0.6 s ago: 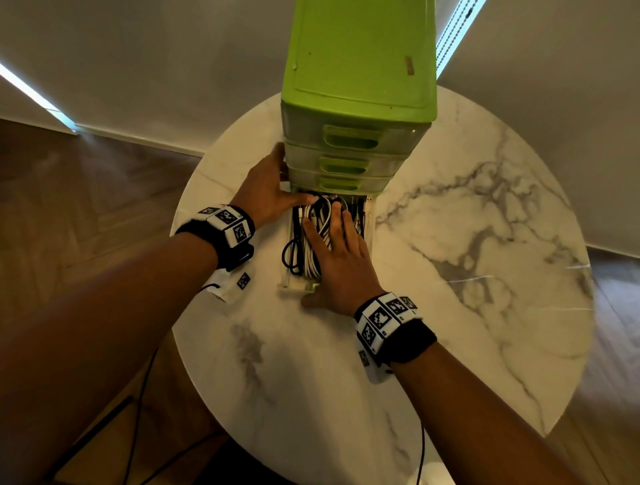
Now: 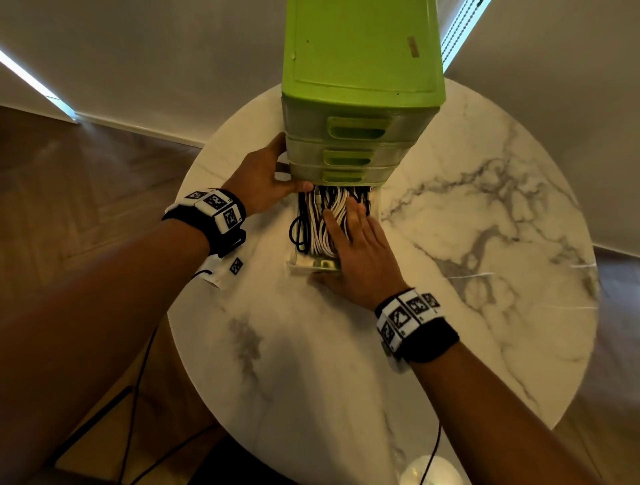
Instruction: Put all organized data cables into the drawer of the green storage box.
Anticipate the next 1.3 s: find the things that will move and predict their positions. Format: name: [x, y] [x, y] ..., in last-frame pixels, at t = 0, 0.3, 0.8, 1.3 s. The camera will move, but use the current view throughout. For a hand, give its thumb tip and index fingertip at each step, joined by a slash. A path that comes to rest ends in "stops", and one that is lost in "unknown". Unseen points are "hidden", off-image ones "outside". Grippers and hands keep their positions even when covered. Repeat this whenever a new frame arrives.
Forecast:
translucent drawer with green handle: [330, 235] [331, 225] [334, 227] [338, 220]
bunch of coiled black and white cables: [328, 222] [329, 213] [336, 215] [341, 210]
left hand: [311, 184]/[299, 135] [308, 183]/[298, 134] [317, 199]/[300, 152] [325, 212]/[301, 144]
right hand: [310, 273]/[331, 209] [316, 254]/[336, 193] [332, 254]/[339, 217] [361, 256]/[401, 190]

